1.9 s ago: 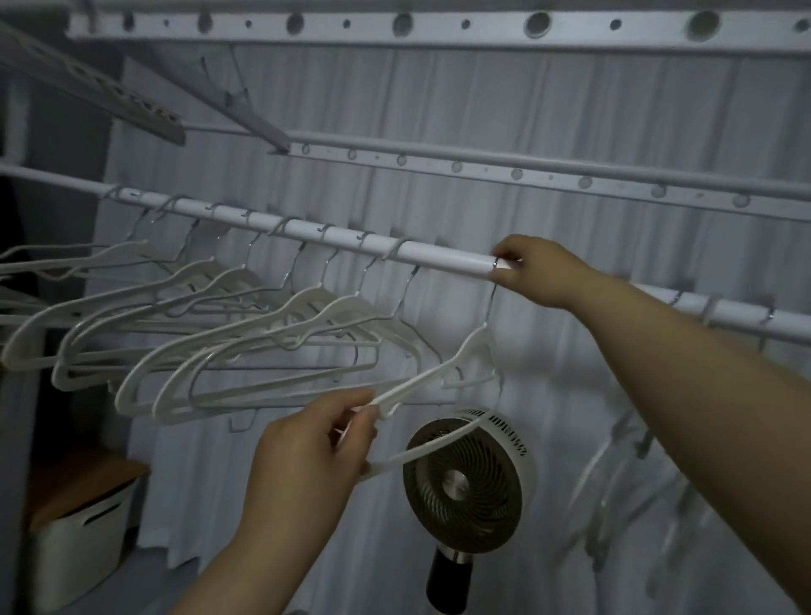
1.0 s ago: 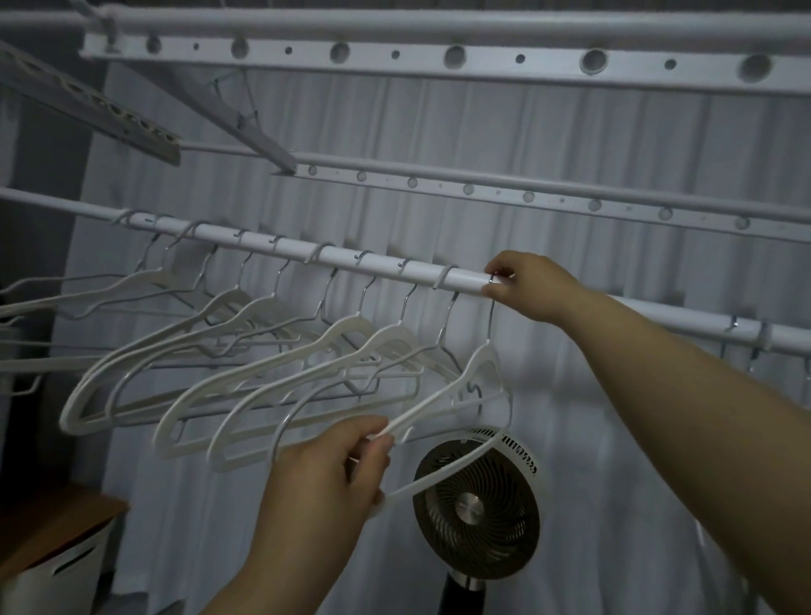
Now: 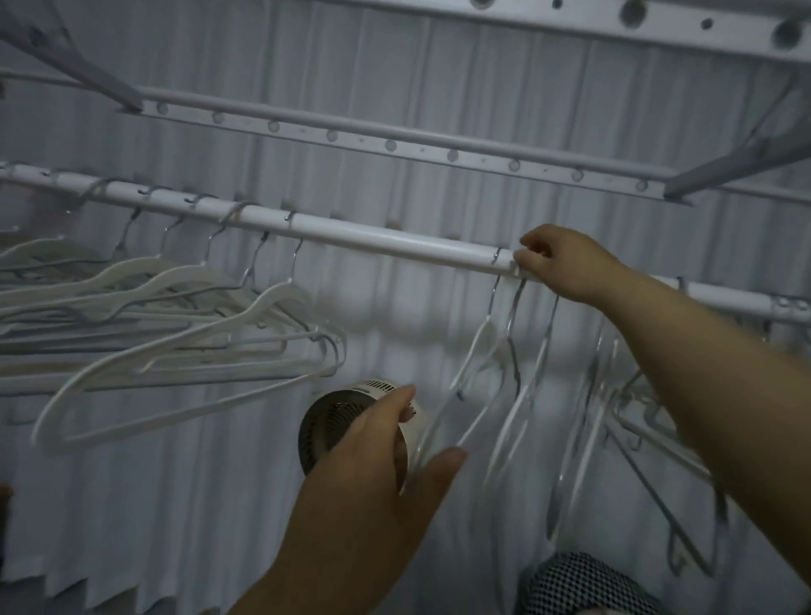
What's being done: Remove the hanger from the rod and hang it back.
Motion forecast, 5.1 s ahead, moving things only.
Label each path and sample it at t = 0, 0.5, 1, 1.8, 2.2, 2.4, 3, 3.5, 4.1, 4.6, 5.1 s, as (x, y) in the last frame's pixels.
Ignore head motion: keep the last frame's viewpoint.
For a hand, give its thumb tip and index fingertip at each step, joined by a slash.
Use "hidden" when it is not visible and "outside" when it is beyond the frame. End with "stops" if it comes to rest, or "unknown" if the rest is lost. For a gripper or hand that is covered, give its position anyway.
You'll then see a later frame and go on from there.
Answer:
white plastic hanger: (463, 393) (459, 399) (323, 374) (237, 358) (271, 358) stops
grey wire hanger: (501, 387) (501, 387) (501, 387) (501, 387) (501, 387) (501, 387) (480, 398) (424, 399) (323, 365) (307, 363) (313, 374)
left hand: (477, 454)/(430, 366) (474, 527)/(444, 403) (292, 450)/(298, 440) (166, 405)/(169, 348) (202, 397)/(221, 344) (281, 375)/(285, 341) (440, 415)/(423, 356) (353, 406)/(380, 404) (244, 388)/(296, 355) (225, 389)/(270, 346) (294, 380)/(298, 346)
right hand: (511, 248)/(516, 237) (485, 250)/(485, 254) (384, 235)/(395, 235) (319, 226)/(337, 222) (358, 218)/(377, 198) (454, 216)/(464, 193) (517, 253)/(525, 238) (463, 241)/(473, 242) (363, 228)/(380, 220) (364, 231)/(375, 220) (446, 225)/(457, 211)

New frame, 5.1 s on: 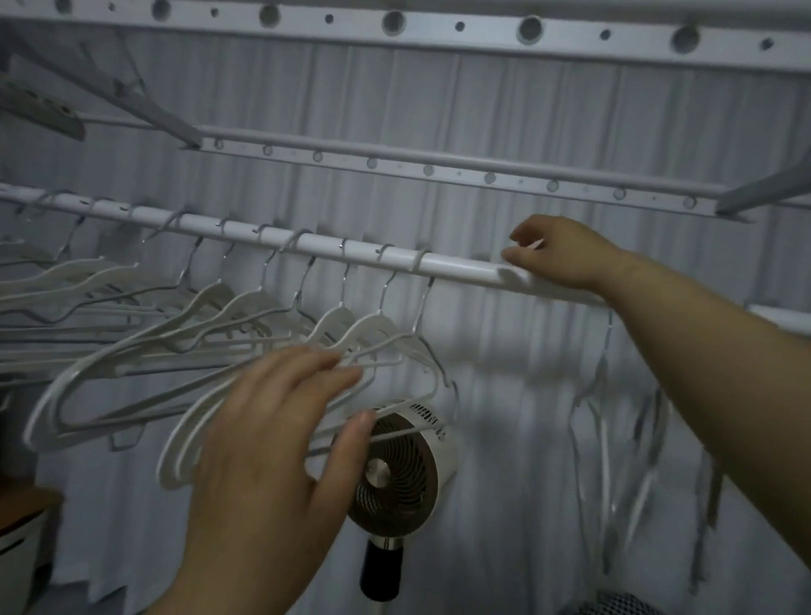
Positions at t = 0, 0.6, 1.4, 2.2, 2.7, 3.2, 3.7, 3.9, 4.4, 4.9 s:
white plastic hanger: (593, 457) (613, 452) (503, 429) (431, 415) (406, 406) stops
grey wire hanger: hidden hidden (625, 476) (625, 476) (625, 476) (660, 473) (562, 437) (514, 430) (494, 429) (513, 416)
left hand: (370, 407)/(367, 372) (666, 510)/(641, 484) (474, 463)/(523, 441) (397, 435)/(403, 400) (627, 495)/(605, 449) (647, 532)/(694, 562) (517, 485)/(556, 511) (474, 479)/(513, 496) (428, 474)/(460, 472) (587, 478)/(575, 437)
right hand: (496, 249)/(506, 234) (625, 295)/(625, 284) (536, 286)/(543, 273) (460, 274)/(464, 249) (641, 270)/(642, 248) (682, 305)/(676, 291) (596, 290)/(601, 275) (550, 286)/(552, 262) (528, 282)/(533, 265) (621, 264)/(624, 247)

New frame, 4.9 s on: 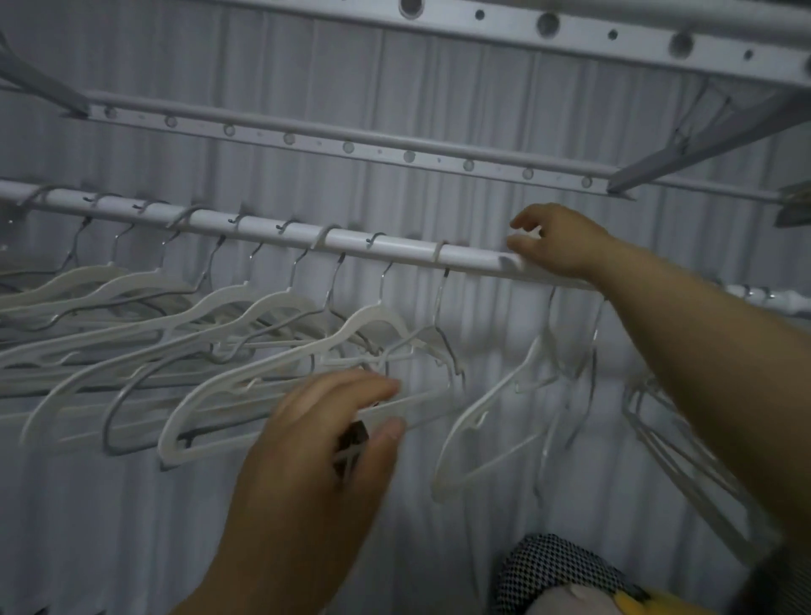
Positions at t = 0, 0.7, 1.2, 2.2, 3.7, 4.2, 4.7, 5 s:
grey wire hanger: (405, 380) (405, 380) (405, 380) (430, 385) (420, 407) stops
white plastic hanger: (501, 418) (524, 394) (494, 393) (442, 415) (450, 416) stops
grey wire hanger: (570, 412) (570, 412) (570, 412) (570, 412) (570, 412) (570, 412) (646, 422) (610, 414)
left hand: (413, 416)/(419, 384) (494, 440)/(469, 409) (485, 451)/(469, 459) (379, 390)/(377, 394) (441, 364)/(392, 344) (805, 437)/(686, 361) (634, 449)/(602, 448) (592, 429)/(567, 398)
right hand: (500, 235)/(507, 221) (540, 269)/(537, 261) (508, 264)/(506, 253) (494, 266)/(492, 251) (561, 245)/(562, 215) (629, 280)/(618, 255) (604, 283)/(593, 260) (564, 277)/(559, 255)

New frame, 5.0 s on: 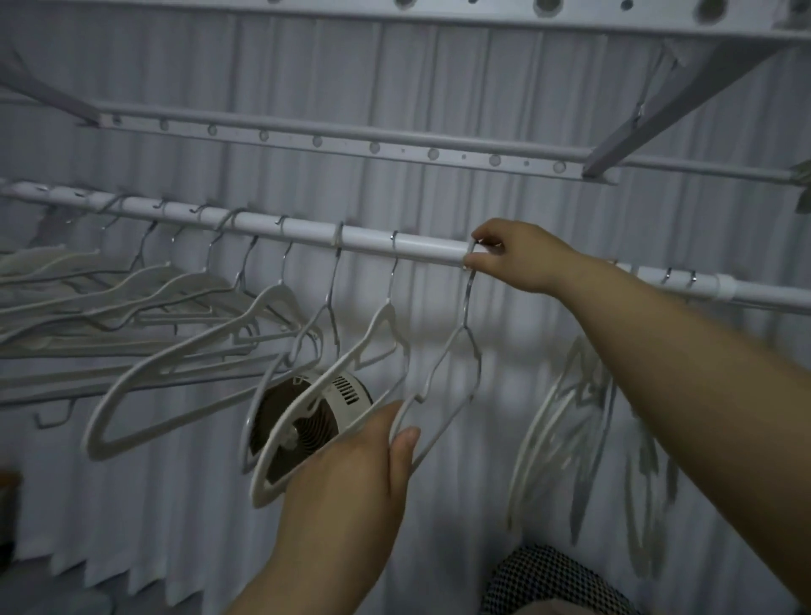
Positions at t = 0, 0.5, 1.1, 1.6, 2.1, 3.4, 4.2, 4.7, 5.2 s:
grey wire hanger: (441, 393) (391, 385) (407, 395) stops
white plastic hanger: (545, 425) (545, 425) (545, 425) (559, 403) (519, 396) (476, 384) (424, 404) stops
white plastic hanger: (580, 431) (580, 431) (580, 431) (580, 431) (580, 431) (580, 431) (565, 414) (515, 401) (519, 407)
left hand: (407, 405)/(413, 376) (373, 402)/(369, 355) (446, 411)/(407, 379) (547, 410)/(530, 378) (522, 411)/(542, 460) (466, 415)/(443, 389) (549, 430)/(557, 415) (499, 472)/(507, 457) (532, 458)/(515, 453)
right hand: (458, 257)/(468, 236) (431, 253)/(444, 230) (608, 253)/(607, 233) (601, 263)/(596, 268) (566, 263)/(570, 266) (531, 229)/(535, 219) (580, 265)/(571, 265) (535, 263)/(530, 254) (577, 249)/(571, 229)

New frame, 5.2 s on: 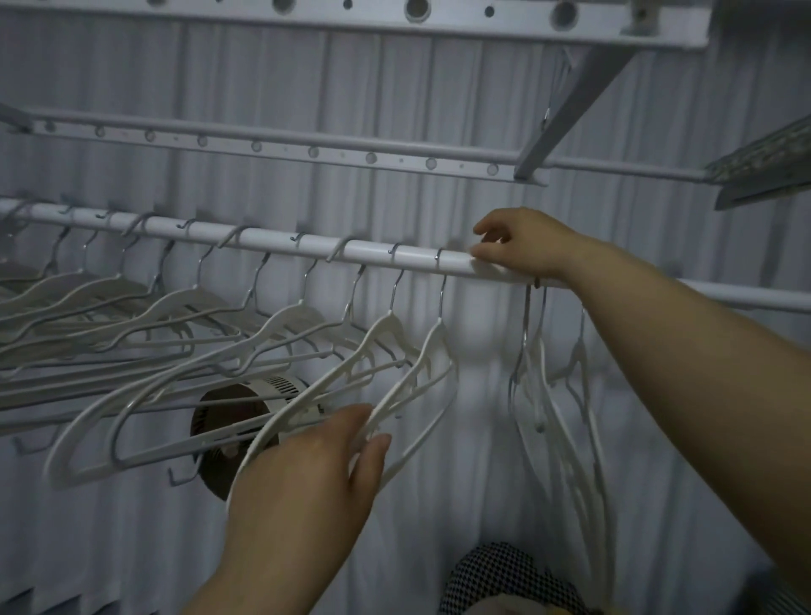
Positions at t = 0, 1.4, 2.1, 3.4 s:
white plastic hanger: (408, 399) (369, 401) stops
grey wire hanger: (532, 437) (464, 405) (475, 414) (475, 414)
white plastic hanger: (568, 463) (568, 463) (568, 463) (626, 441)
white plastic hanger: (593, 457) (593, 457) (593, 457) (627, 457)
left hand: (388, 445)/(380, 442) (433, 461)/(435, 438) (502, 476)/(478, 449) (531, 488)/(512, 478)
right hand: (465, 245)/(468, 226) (494, 252)/(491, 239) (607, 275)/(610, 262) (586, 280)/(573, 267)

